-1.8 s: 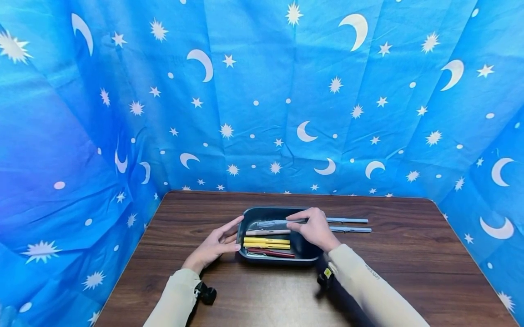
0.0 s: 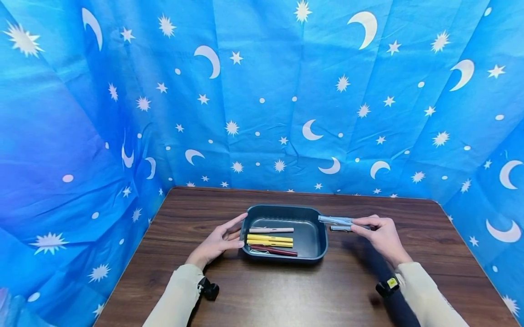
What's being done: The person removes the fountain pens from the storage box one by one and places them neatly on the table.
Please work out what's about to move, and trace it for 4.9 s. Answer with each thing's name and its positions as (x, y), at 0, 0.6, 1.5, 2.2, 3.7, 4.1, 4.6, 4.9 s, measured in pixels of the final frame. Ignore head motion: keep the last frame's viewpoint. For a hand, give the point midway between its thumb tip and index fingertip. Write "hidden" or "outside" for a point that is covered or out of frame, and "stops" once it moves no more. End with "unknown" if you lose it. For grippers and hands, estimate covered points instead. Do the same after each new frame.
light blue fountain pen: (342, 222) (359, 227) (355, 239) stops
right hand: (338, 222) (354, 227) (350, 237) (349, 239) (349, 236) (350, 236) (351, 233) (350, 230)

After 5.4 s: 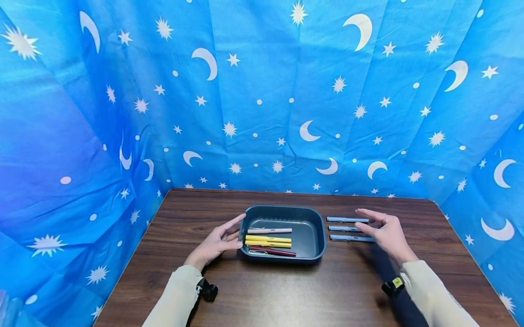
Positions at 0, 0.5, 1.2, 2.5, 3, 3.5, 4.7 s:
right hand: (342, 214) (329, 206) (302, 205) (270, 219) (271, 223) (270, 227) (270, 228)

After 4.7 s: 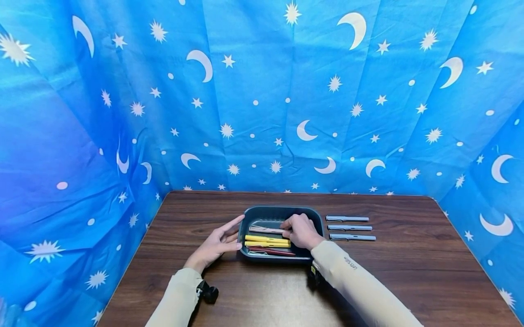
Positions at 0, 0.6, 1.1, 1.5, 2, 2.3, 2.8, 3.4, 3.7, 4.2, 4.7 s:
pale pink fountain pen: (271, 230) (270, 229) (270, 224) (273, 218) (285, 220) (292, 221) (306, 222) (327, 224) (340, 226) (353, 231) (355, 243)
right hand: (269, 228) (269, 226) (270, 221) (274, 217) (286, 218) (294, 219) (307, 219) (328, 221) (341, 225) (352, 231) (354, 240)

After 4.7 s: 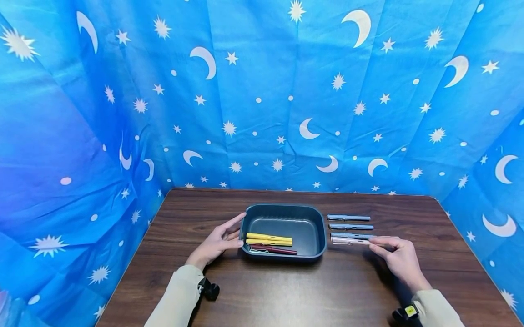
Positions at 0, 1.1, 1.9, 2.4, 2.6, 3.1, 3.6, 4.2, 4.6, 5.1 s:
right hand: (355, 239) (354, 246) (355, 246) (355, 245) (355, 244) (355, 244) (355, 245) (355, 243) (359, 232) (347, 215)

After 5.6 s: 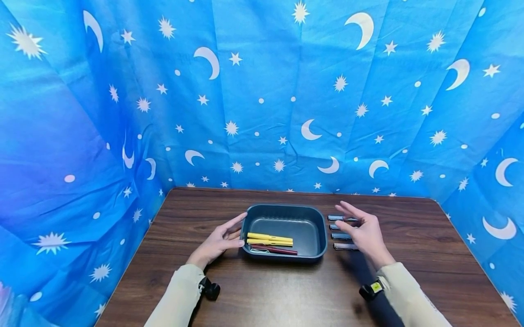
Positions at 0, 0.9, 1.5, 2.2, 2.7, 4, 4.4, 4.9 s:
yellow fountain pen: (270, 237) (270, 237) (270, 237) (270, 237) (271, 236) (275, 232) (273, 228) (273, 226)
right hand: (324, 209) (280, 211) (269, 223) (269, 232) (269, 233) (271, 230) (269, 227) (270, 223)

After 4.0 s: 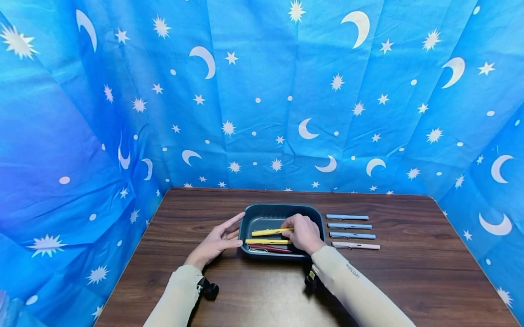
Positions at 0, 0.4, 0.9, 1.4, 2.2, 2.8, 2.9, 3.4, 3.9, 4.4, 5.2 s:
yellow fountain pen: (273, 232) (271, 227) (271, 226) (282, 222) (296, 222) (318, 227) (323, 228) (343, 238) (360, 247) (360, 252) (358, 257)
right hand: (269, 229) (267, 227) (268, 222) (278, 222) (293, 219) (315, 224) (319, 225) (339, 235) (356, 244) (355, 248) (353, 254)

